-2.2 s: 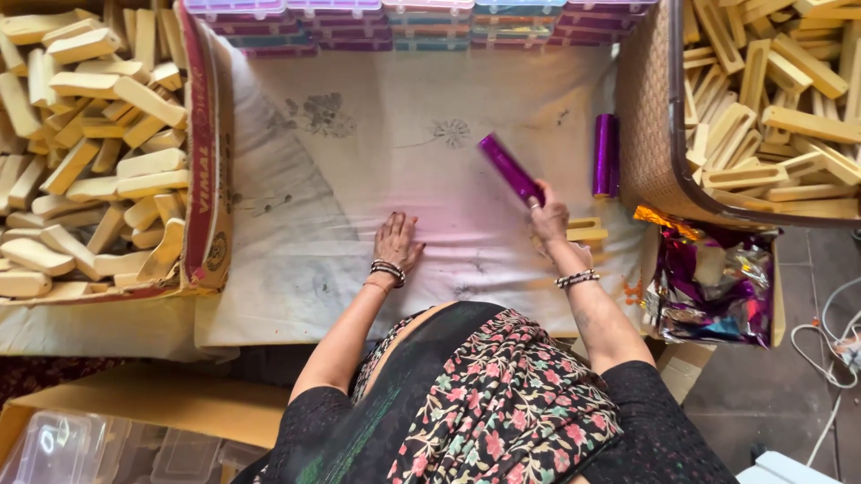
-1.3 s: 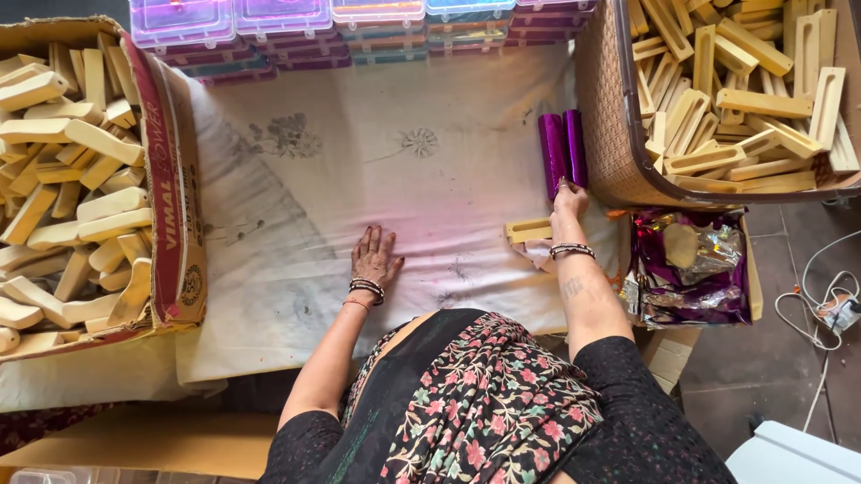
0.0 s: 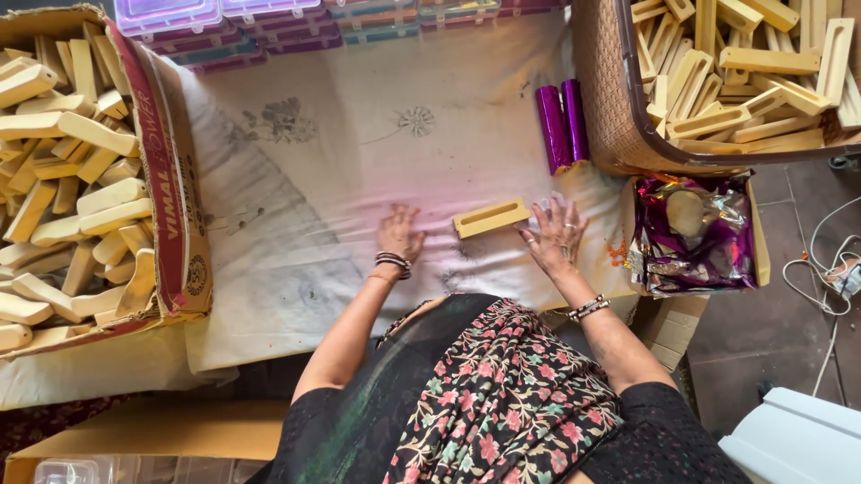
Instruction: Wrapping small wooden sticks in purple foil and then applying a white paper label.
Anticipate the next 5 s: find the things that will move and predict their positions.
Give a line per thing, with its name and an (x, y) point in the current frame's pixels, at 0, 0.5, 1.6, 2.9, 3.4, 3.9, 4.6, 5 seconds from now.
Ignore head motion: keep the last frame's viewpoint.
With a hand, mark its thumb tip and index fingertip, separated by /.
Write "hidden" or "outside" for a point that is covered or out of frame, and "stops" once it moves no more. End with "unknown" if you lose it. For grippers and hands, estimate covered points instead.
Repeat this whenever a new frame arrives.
slotted wooden stick: (490, 215) (464, 219) (403, 218) (403, 218) (408, 215) (485, 211) (477, 205) (343, 168)
flat wooden stick with small holes: (492, 225) (473, 232) (452, 219) (449, 230) stops
white wiping cloth: (541, 223) (531, 221) (484, 219) (514, 207) (505, 218) (444, 238) (489, 198) (532, 186)
left hand: (424, 235)/(417, 209) (452, 239)/(452, 223) (446, 221)/(452, 228) (444, 241)/(441, 231) (398, 236)/(386, 223) (465, 246)/(460, 254) (472, 234)/(455, 217) (339, 189)/(354, 197)
right hand: (520, 234)/(534, 205) (544, 232)/(539, 218) (473, 214)/(471, 205) (503, 198)/(515, 191) (505, 222)/(503, 212) (456, 225)/(460, 225) (490, 184)/(469, 183) (538, 172)/(525, 169)

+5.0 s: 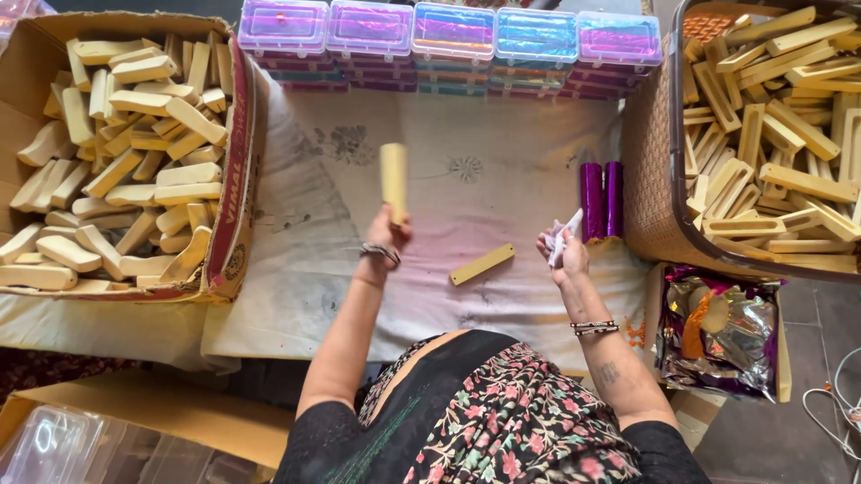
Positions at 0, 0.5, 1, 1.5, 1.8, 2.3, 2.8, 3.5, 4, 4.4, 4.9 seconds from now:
slotted wooden stick: (393, 184) (510, 258) (489, 246) (477, 251) (504, 265) (483, 244) (506, 267) (497, 266) (506, 255) (488, 258) (506, 261)
white wiping cloth: (561, 239) (479, 261) (509, 266) (514, 260) (474, 271) (521, 257) (539, 239) (515, 233) (513, 254) (511, 238) (529, 232)
left hand: (386, 202)/(397, 212) (492, 272)/(488, 283) (480, 272)/(469, 253) (475, 276)/(472, 269) (492, 300)/(494, 281) (479, 271)/(472, 250) (491, 292)/(491, 276) (488, 282)/(487, 285) (496, 282)/(490, 257) (487, 268)/(488, 271) (495, 279)/(491, 283)
right hand: (570, 226)/(558, 221) (484, 263)/(481, 259) (525, 243)/(506, 252) (515, 249)/(512, 243) (482, 270)/(473, 261) (538, 236)/(517, 249) (551, 220)/(541, 224) (525, 233)/(519, 237) (515, 232)/(506, 237) (507, 241)/(506, 232) (538, 227)/(529, 235)

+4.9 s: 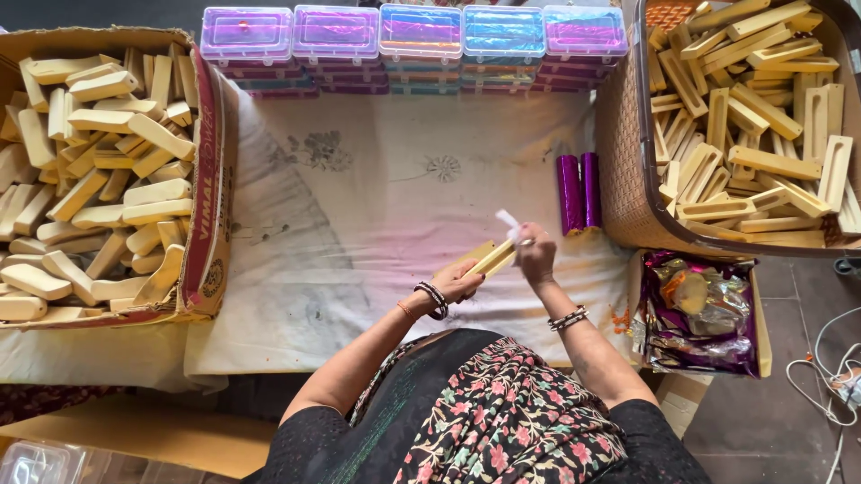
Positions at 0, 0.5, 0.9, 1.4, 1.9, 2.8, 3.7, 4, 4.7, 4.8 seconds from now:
slotted wooden stick: (492, 258) (482, 262) (482, 248) (488, 248) (469, 241) (459, 250) (411, 237) (425, 241) (422, 249) (422, 249)
flat wooden stick with small holes: (472, 255) (472, 255) (472, 255) (472, 255) (472, 255) (468, 253) (424, 241) (438, 245) (440, 254) (440, 254)
white wiping cloth: (513, 227) (497, 237) (509, 227) (524, 215) (481, 247) hidden (513, 258) (509, 258) (517, 266) (517, 266)
left hand: (482, 277)/(479, 281) (484, 276)/(479, 259) (471, 269)/(472, 270) (474, 269)/(475, 269) (463, 265)/(459, 229) (453, 278)/(441, 254) (409, 266)/(397, 240) (430, 274)/(416, 246) (432, 272)/(418, 238) (433, 272)/(418, 239)
right hand: (521, 222)/(512, 231) (501, 219)/(488, 228) (475, 246)/(468, 242) (518, 216)/(507, 220) (473, 254)/(476, 246) (508, 263)/(524, 235) (516, 266)/(519, 245) (512, 267)/(515, 245) (658, 203)/(645, 173) (656, 207)/(641, 174)

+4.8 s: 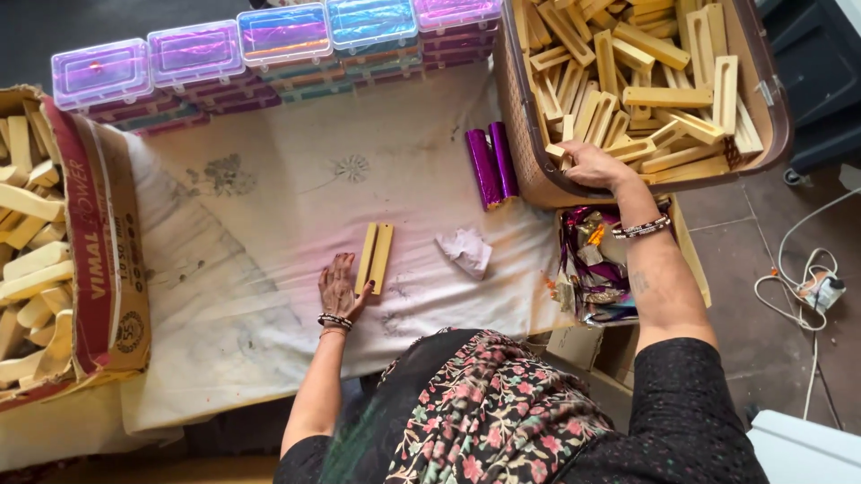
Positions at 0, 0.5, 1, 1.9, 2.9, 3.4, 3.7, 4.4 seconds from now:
slotted wooden stick: (366, 257) (366, 257) (366, 257) (366, 257) (366, 255) (352, 248) stops
white wiping cloth: (465, 251) (465, 251) (465, 251) (465, 251) (480, 252) (479, 259) (473, 255) (424, 238)
slotted wooden stick: (558, 153) (576, 136) (608, 118) (512, 137) (512, 137) (512, 137) (512, 137) hidden
left hand: (373, 282)/(350, 252) (376, 283)/(353, 257) (374, 282)/(350, 257) (370, 291)/(347, 264) (347, 277)/(346, 259) (346, 271)/(334, 257) (366, 291)/(355, 274) (382, 289)/(372, 276)
right hand: (571, 170)/(551, 141) (561, 164)/(566, 155) (595, 123)/(621, 89) (511, 178)/(506, 168) (462, 268)/(464, 246) (463, 272)/(465, 250) (464, 264)/(462, 249) (416, 249)/(411, 228)

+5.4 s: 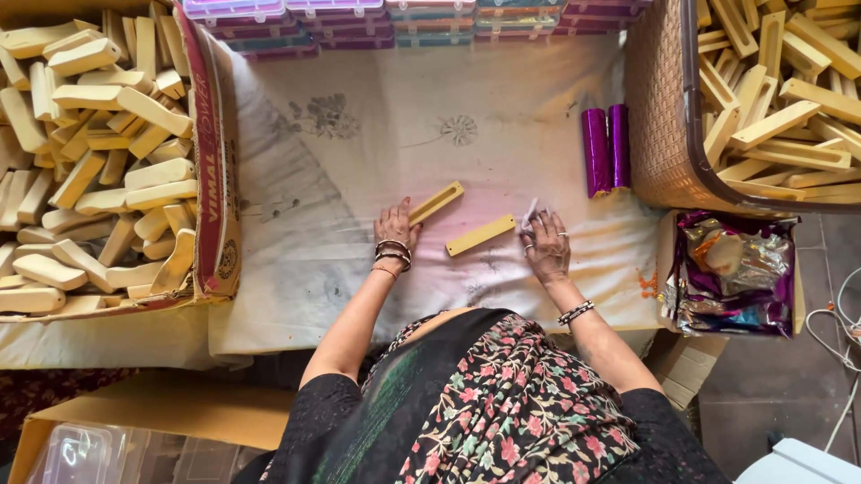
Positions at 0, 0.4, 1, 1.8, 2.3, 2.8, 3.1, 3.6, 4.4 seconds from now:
slotted wooden stick: (433, 204) (488, 216) (484, 215) (504, 228) (462, 197) (431, 209) stops
white wiping cloth: (530, 219) (474, 223) (497, 237) (471, 246) (566, 239) (577, 230) stops
left hand: (420, 226)/(407, 197) (470, 231)/(471, 245) (477, 233)/(475, 227) (482, 252)/(481, 266) (454, 221)/(454, 214) (413, 223)/(408, 213) (413, 227)/(411, 215) stops
right hand: (525, 236)/(533, 218) (481, 232)/(478, 219) (515, 219)/(495, 227) (477, 243)/(477, 238) (570, 221)/(574, 225) (548, 234)/(548, 227) (548, 242)/(544, 244) (544, 236)/(544, 234) (551, 338)/(556, 348)

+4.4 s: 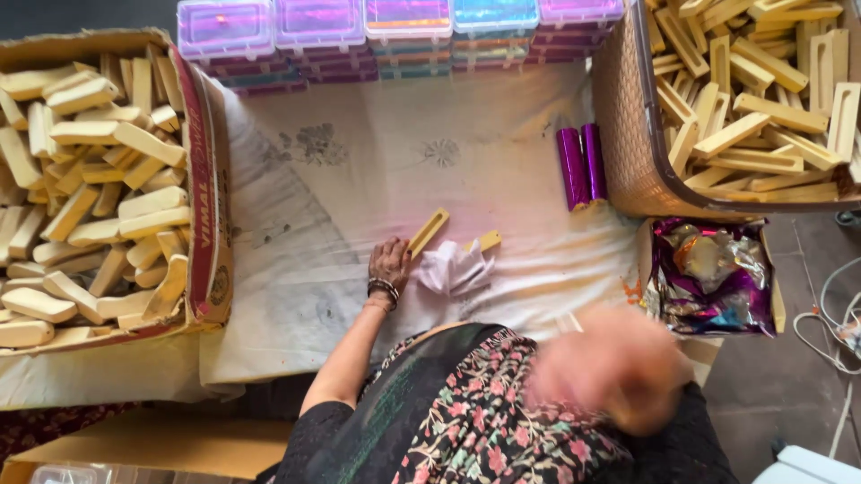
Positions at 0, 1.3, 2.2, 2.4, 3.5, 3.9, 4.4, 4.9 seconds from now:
slotted wooden stick: (426, 234) (454, 235) (463, 252) (462, 249) (466, 233) (462, 226) (458, 240) (466, 234)
flat wooden stick with small holes: (479, 245) (463, 254) (465, 260) (464, 259) (467, 248) (460, 250) (461, 251) (466, 243)
left hand: (407, 250)/(406, 238) (436, 251)/(433, 228) (452, 258)/(447, 247) (455, 263)/(447, 251) (448, 250)/(441, 223) (435, 235)/(437, 228) (451, 251)/(446, 240) (450, 249)/(450, 227)
right hand: (550, 340)/(555, 350) (480, 264)/(476, 239) (481, 252)/(477, 245) (483, 261)/(474, 240) (494, 232)/(501, 213) (486, 261)/(482, 237) (493, 249)/(478, 227) (482, 247)/(487, 226)

